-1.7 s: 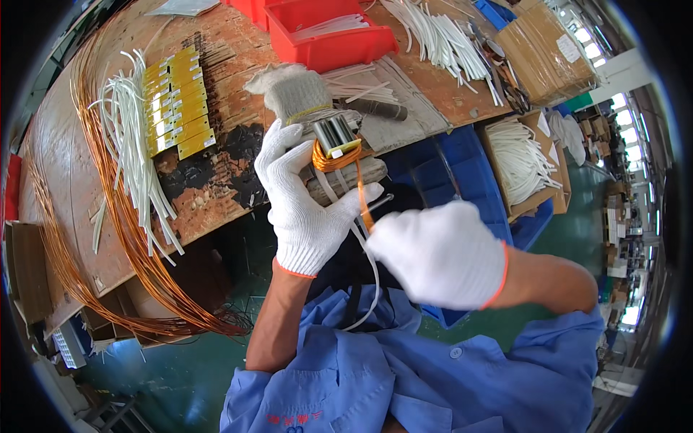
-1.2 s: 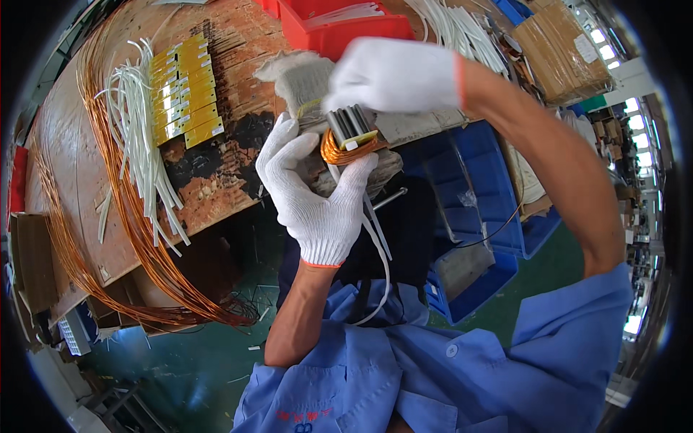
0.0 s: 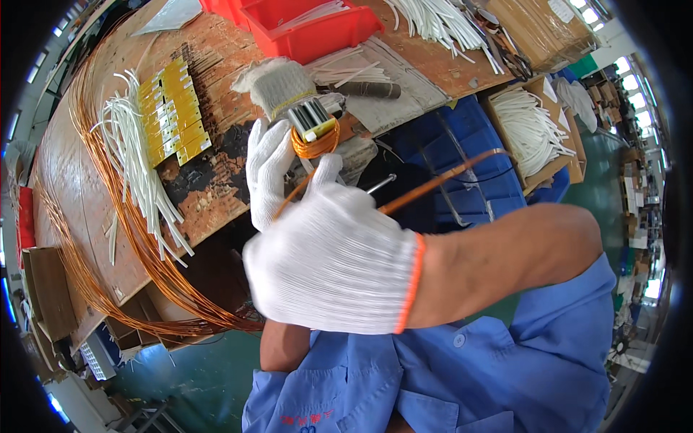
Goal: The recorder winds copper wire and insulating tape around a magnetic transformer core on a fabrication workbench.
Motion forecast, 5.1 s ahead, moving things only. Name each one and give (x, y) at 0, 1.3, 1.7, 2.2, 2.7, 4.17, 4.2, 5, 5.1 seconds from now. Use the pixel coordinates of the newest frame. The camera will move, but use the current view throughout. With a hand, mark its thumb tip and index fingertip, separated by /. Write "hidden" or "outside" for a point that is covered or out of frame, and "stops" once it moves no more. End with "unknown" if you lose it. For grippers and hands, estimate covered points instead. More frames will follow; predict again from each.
copper winding wire: (292, 195) (397, 121) (346, 131) (343, 178) (346, 184) (357, 180) (346, 188) (350, 125) (357, 128)
left hand: (323, 165)/(283, 145) (340, 162)/(303, 142) (339, 153)/(295, 128) (338, 156)/(299, 121) (347, 158)/(301, 123) (367, 153)/(304, 109) (368, 153)/(304, 110) (347, 150)/(304, 123) (346, 150)/(301, 118)
right hand: (291, 271)/(280, 251) (292, 207)/(291, 180) (345, 127)/(365, 130) (375, 227)/(384, 219) (368, 225)/(375, 216) (382, 228)/(384, 214) (373, 236)/(374, 220) (347, 116)/(357, 123) (376, 158)/(376, 154)

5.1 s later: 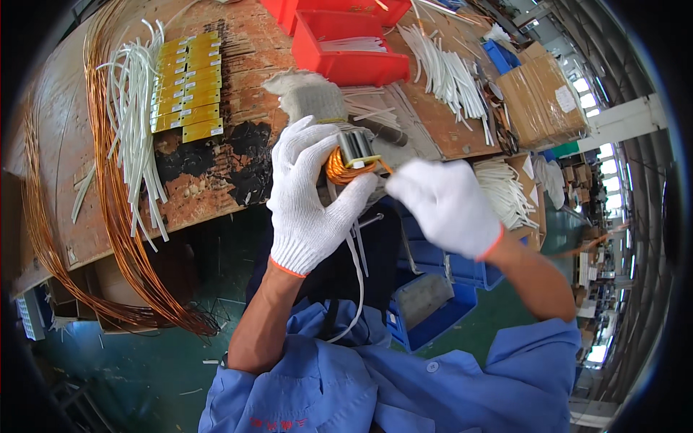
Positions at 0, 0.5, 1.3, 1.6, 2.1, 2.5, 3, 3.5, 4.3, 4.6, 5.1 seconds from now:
copper winding wire: (387, 168) (382, 180) (373, 200) (348, 211) (342, 238) (338, 243) (358, 235) (491, 321) (485, 349) stops
white insulating sleeve: hidden hidden hidden hidden hidden hidden (486, 202) (506, 336) (494, 353) (478, 355) (475, 351)
left hand: (366, 184)/(341, 140) (375, 190)/(342, 150) (360, 180)/(332, 140) (388, 295)/(395, 285) (393, 316)/(392, 314) (397, 315)/(394, 315) (409, 308)/(421, 302) (485, 315)/(487, 312) (487, 347)/(482, 343) stops
right hand: (397, 200)/(395, 196) (322, 169)/(325, 147) (385, 248)/(382, 226) (389, 336)/(388, 335) (439, 274)/(438, 266) (452, 115)/(460, 111) (501, 239)/(491, 231) (505, 330)/(511, 320) (468, 354)/(480, 346) (472, 355)/(483, 345) (469, 353)/(481, 341)

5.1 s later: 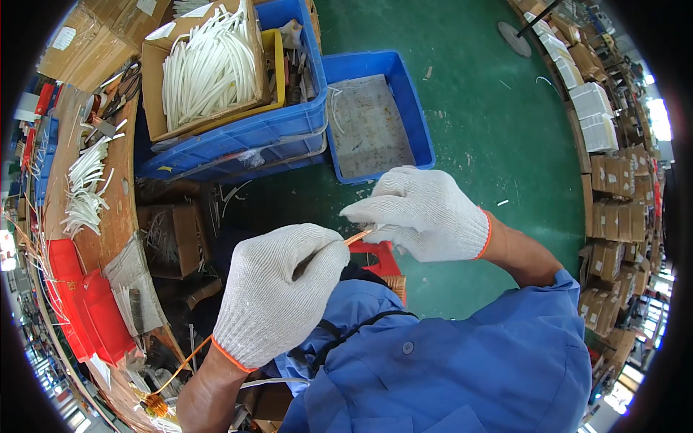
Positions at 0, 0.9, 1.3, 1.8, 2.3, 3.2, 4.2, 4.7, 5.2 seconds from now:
copper winding wire: (355, 238) (193, 354) (311, 272) (313, 280) (273, 314) (303, 239) (309, 367) (312, 376) (263, 427)
white insulating sleeve: (375, 227) (355, 239) (348, 247) (340, 257) (316, 287) (270, 281) (202, 395) (199, 399) outside
left hand: (338, 253)/(335, 246) (342, 255)/(334, 230) (286, 297)/(286, 279) (291, 303)/(290, 299) (238, 341)/(239, 334) (189, 377)/(187, 364) (149, 389)/(150, 375) (143, 395)/(139, 385) (160, 406)/(176, 402)
right hand: (374, 239)/(355, 216) (364, 251)/(352, 229) (358, 254)/(339, 246) (344, 275)/(334, 253) (321, 298)/(319, 289) (234, 346)/(236, 332) (408, 296)/(402, 303) (431, 297)/(416, 306) (310, 355)/(288, 342)

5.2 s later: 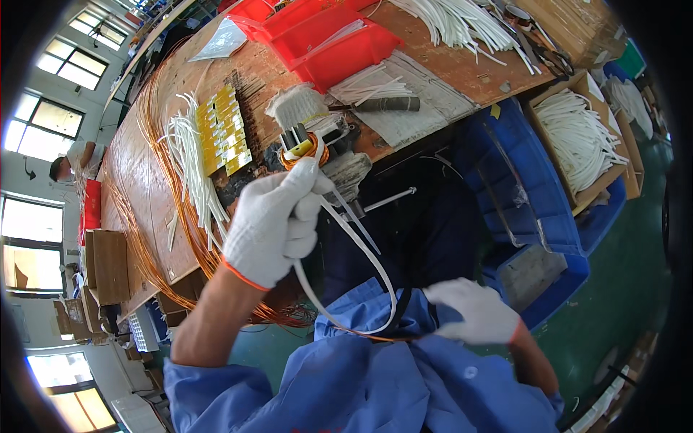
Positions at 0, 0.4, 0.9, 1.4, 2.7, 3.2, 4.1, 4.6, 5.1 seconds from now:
transformer core with copper coil: (301, 147) (301, 147) (301, 147) (301, 147) (301, 147) (301, 147) (332, 165) (298, 281) (292, 306)
white insulating sleeve: (303, 276) (318, 157) (326, 172) (339, 162) (298, 179) (328, 164) (327, 188) hidden hidden
translucent cable tie: (360, 224) (360, 224) (360, 224) (334, 180) hidden (317, 217) (320, 197) hidden hidden
left hand: (302, 161)/(320, 188) (305, 183)/(277, 134) (314, 185)/(293, 130) (317, 188)/(298, 125) (314, 185)/(290, 124) (312, 185)/(296, 123) (306, 192)/(314, 145) (338, 298)/(312, 233) (338, 322)/(283, 248)
right hand: (432, 331)/(429, 303) (442, 243)/(431, 275) (370, 215)/(345, 204) (309, 201)/(325, 215) (291, 138)/(286, 146) (320, 197)/(311, 172) (320, 266)/(316, 268) (327, 402)/(304, 361) (305, 330)/(317, 234)

